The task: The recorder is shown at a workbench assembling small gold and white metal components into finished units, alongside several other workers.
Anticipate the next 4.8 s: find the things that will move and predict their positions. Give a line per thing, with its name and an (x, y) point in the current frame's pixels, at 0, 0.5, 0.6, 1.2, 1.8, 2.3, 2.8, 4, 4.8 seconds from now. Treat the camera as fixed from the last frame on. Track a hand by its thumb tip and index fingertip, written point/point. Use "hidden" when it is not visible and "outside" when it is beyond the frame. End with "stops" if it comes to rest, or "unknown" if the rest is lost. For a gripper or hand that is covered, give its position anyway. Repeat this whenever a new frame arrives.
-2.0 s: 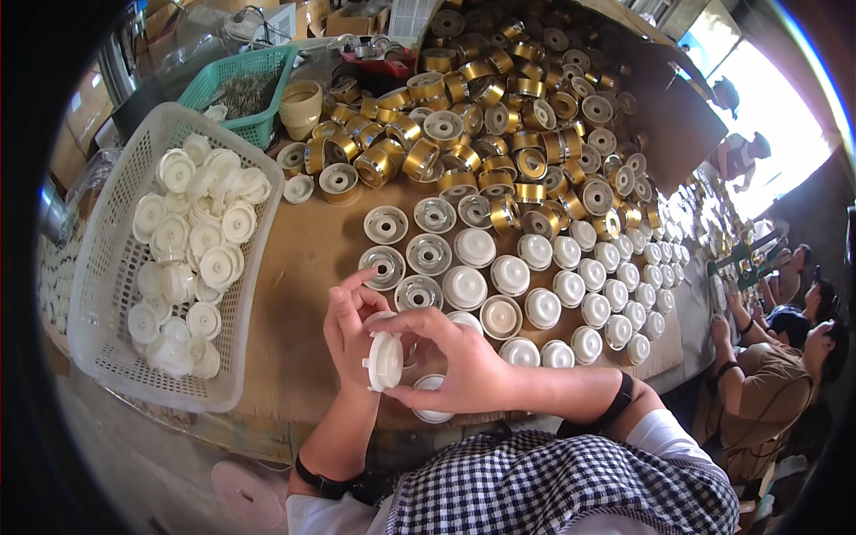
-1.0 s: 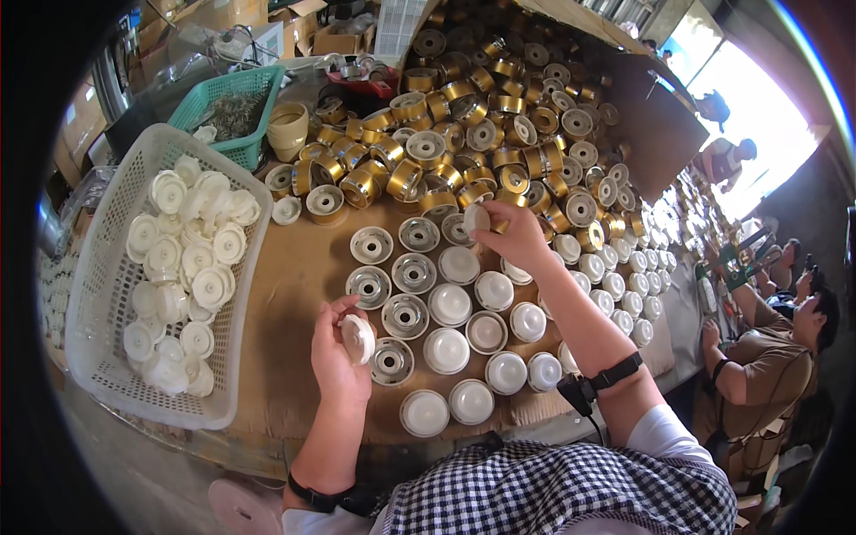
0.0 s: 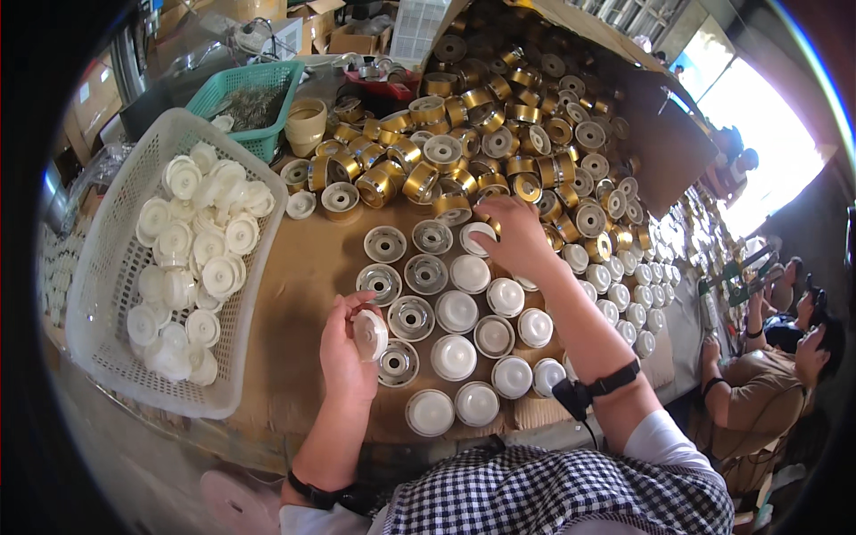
white plastic cap: (369, 334) (383, 302) (413, 267) (413, 274) (436, 294) (449, 297) stops
white plastic cap: hidden hidden hidden hidden hidden hidden hidden (371, 333) (337, 333)
white plastic cap: hidden hidden hidden hidden hidden hidden hidden (359, 363) (325, 359)
left hand: (333, 299)/(365, 295) (324, 301)/(363, 287) (322, 303)/(356, 287) (344, 305)/(368, 295) (240, 261)/(205, 232) (231, 271)/(201, 233) (214, 276)/(186, 245) (341, 303)/(376, 292) (338, 319)/(338, 301)
right hand: (470, 246)/(470, 213) (395, 331)/(388, 269) (416, 294)/(410, 242) (427, 295)/(412, 263) (447, 301)/(420, 273) (451, 304)/(422, 280) (443, 308)/(423, 280) (435, 244)/(438, 203) (392, 272)/(388, 244)

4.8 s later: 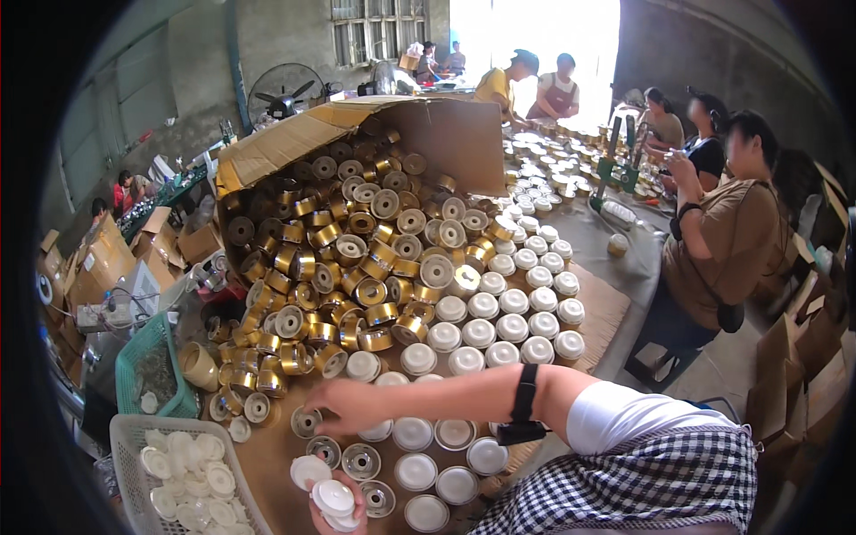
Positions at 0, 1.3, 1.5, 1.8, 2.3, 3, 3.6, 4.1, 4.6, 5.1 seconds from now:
white plastic cap: (310, 472) (322, 410) (312, 433) (326, 449) stops
white plastic cap: (333, 498) (290, 492) (294, 485) (298, 485) (314, 481) (364, 457) (357, 452) stops
white plastic cap: (342, 519) (312, 509) (317, 503) (321, 504) (333, 507) (318, 508) (314, 486) (375, 499) (387, 477) (387, 477)
left hand: (325, 488)/(318, 474) (269, 499)/(277, 477) (284, 492)/(287, 479) (294, 491)/(296, 481) (301, 483)/(306, 469) (284, 488)/(298, 468) (269, 505)/(283, 468) (278, 490)/(295, 470) (295, 490)/(283, 456) (450, 533)/(362, 504)
right hand: (327, 435)/(310, 415) (333, 424)/(312, 396) (328, 445)/(304, 419) (342, 456)/(313, 438) (336, 495)/(291, 468) (382, 464)/(355, 448) (351, 496)/(301, 480) (397, 504)/(363, 493) (464, 460)/(432, 430) (551, 415)/(572, 342)

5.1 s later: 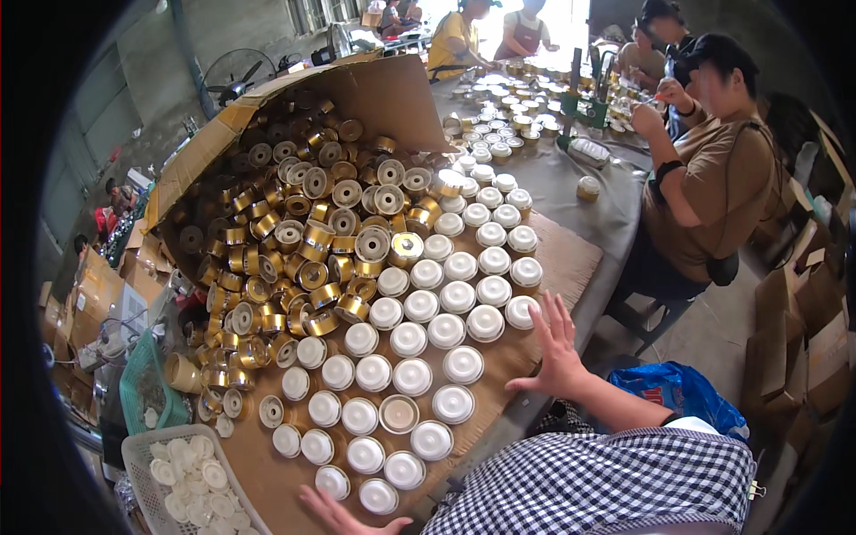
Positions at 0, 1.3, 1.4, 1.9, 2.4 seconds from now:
left hand: (411, 513)/(322, 488) (400, 489)/(333, 468) (399, 491)/(339, 469) (412, 497)/(357, 473) (434, 522)/(378, 524)
right hand: (511, 389)/(526, 311) (511, 335)/(524, 285) (511, 353)/(505, 318) (530, 363)/(505, 351) (518, 338)/(494, 315)

